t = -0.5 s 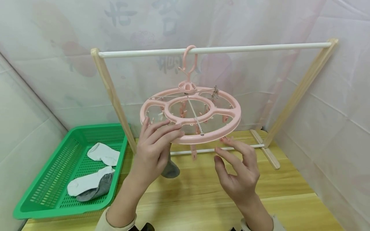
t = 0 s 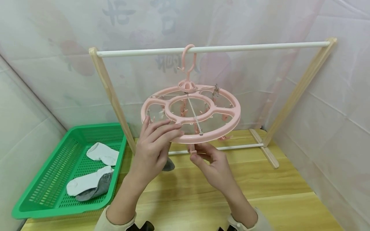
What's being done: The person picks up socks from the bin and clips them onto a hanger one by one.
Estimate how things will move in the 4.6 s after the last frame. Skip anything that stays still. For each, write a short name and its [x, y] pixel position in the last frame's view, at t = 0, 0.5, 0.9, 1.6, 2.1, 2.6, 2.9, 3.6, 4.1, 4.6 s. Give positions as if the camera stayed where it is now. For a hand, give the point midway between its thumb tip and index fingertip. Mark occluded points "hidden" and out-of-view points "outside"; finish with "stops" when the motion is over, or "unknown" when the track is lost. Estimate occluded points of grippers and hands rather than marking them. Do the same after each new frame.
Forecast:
gray sock: [98, 189] [98, 189] [98, 189] [98, 189] [98, 189] [98, 189] [98, 189] [110, 177] stops
left hand: [183, 135] [182, 138] [181, 139] [180, 138] [121, 142] [115, 169] [116, 179] [112, 184] stops
right hand: [195, 152] [189, 156] [190, 156] [193, 153] [194, 152] [194, 152] stops

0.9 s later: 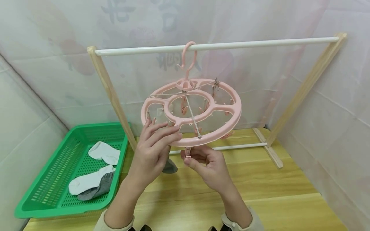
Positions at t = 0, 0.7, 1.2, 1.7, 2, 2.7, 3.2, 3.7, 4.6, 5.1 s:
gray sock: [99, 188] [99, 188] [99, 188] [99, 188] [99, 188] [106, 180] [106, 181] [107, 181] [108, 174] hidden
left hand: [181, 139] [180, 138] [120, 142] [115, 169] [117, 179] [113, 184] [114, 184] [112, 183] [103, 156] [146, 159]
right hand: [191, 156] [193, 154] [194, 153] [195, 153] stops

